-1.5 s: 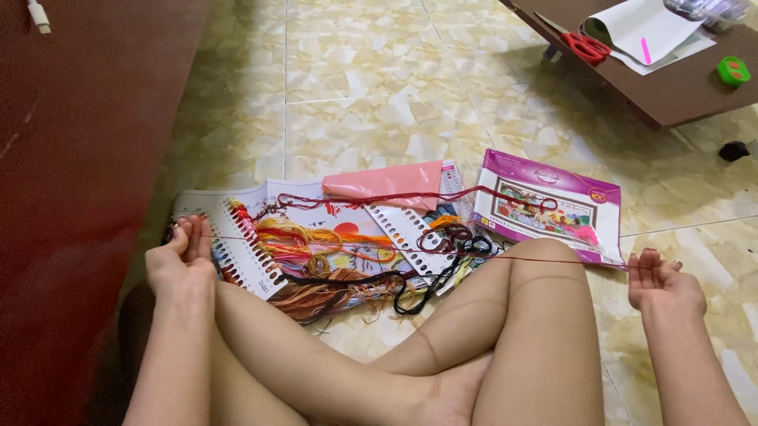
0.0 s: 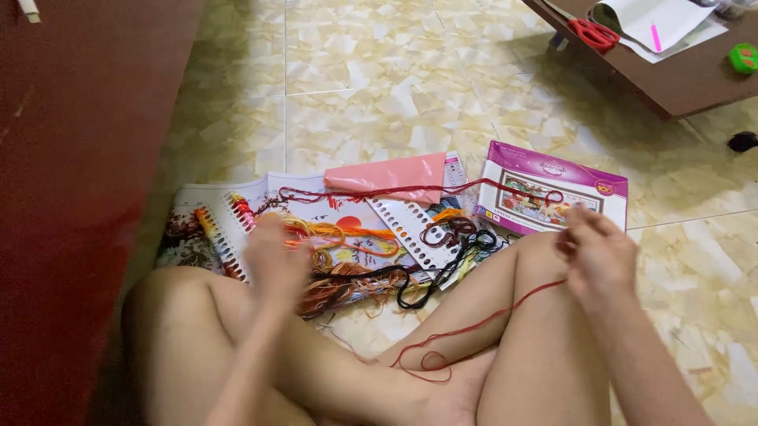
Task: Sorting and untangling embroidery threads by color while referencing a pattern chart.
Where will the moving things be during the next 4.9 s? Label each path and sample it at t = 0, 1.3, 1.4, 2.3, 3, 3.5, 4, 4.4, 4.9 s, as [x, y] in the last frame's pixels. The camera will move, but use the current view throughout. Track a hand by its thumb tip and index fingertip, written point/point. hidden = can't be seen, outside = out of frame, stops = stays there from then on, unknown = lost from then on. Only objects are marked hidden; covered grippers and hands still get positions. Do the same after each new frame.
thin red embroidery thread: [474, 327] [429, 353] [426, 358] [464, 213] [582, 312] [557, 281] [553, 283] [554, 284] [545, 232]
left hand: [304, 244]/[282, 221] [435, 215]/[425, 246] [415, 210]/[404, 242] [247, 206]/[252, 218] [202, 214]/[201, 231] [344, 212]/[336, 186] [342, 204]/[333, 170] [306, 196]/[300, 175] [196, 222]/[192, 212]
right hand: [575, 213]/[574, 210] [526, 188]/[519, 199] [542, 183]/[540, 195] [687, 206]/[686, 208] [706, 227]/[701, 230] [660, 233]/[654, 235] [654, 226]/[648, 229] [673, 223]/[669, 225] [734, 217]/[734, 217]

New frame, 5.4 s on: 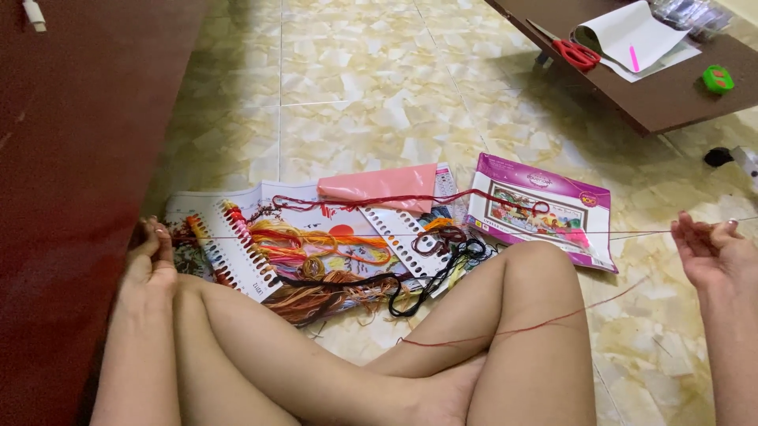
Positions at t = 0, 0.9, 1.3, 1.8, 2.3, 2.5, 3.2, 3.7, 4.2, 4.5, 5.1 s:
thin red embroidery thread: [533, 233] [571, 330] [520, 333] [507, 338] [505, 332] [494, 331] [496, 340] [501, 351] [486, 342] [477, 337] [482, 334]
left hand: [152, 229]/[146, 220] [143, 236]/[134, 229] [322, 233]/[310, 210] [489, 251]/[488, 245] [482, 245]/[486, 240] [478, 242]/[483, 238] [469, 233]/[469, 227] [403, 198]/[433, 208] [416, 190]/[420, 193] [425, 195]/[428, 196] [443, 216]/[445, 220]
right hand: [721, 220]/[715, 225] [702, 243]/[710, 245] [597, 213]/[587, 211] [498, 199]/[495, 209] [496, 199]/[495, 214] [495, 200]/[493, 216] [501, 200]/[500, 220] [504, 202]/[503, 211] [460, 233]/[454, 231] [458, 234]/[445, 219] [471, 223]/[463, 223]

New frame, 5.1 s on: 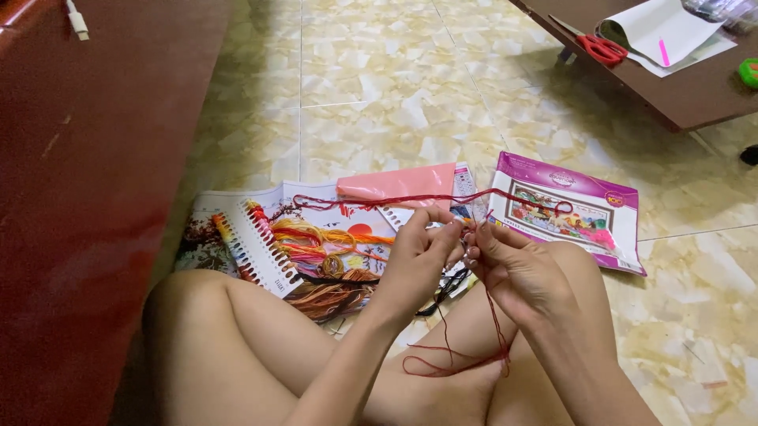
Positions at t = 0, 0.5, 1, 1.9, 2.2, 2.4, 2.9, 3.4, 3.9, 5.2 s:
left hand: [457, 218]/[459, 222] [460, 237]/[466, 252] [454, 228]/[458, 242] [464, 233]/[464, 218] [486, 225]/[478, 211] [478, 229]/[473, 217] [470, 226]/[468, 221] [458, 236]/[453, 243] [471, 252]/[468, 251] [480, 258]/[483, 255]
right hand: [485, 224]/[477, 224] [499, 217]/[496, 216] [486, 227]/[486, 227] [495, 216]/[492, 223] [482, 223]/[477, 225] [475, 229]/[474, 230] [471, 234]/[466, 238] [454, 231]/[466, 218] [487, 218]/[485, 237] [486, 231]/[493, 232]

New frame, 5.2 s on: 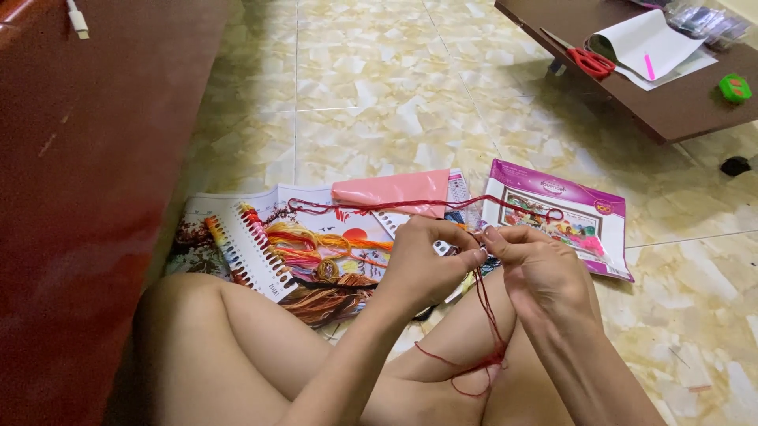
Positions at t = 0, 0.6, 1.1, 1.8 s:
left hand: [475, 258]/[478, 256] [478, 248]/[479, 242] [479, 240]/[479, 237] [462, 249]/[470, 254]
right hand: [481, 232]/[488, 233] [476, 216]/[484, 219] [474, 213]/[485, 216] [542, 196]/[544, 197]

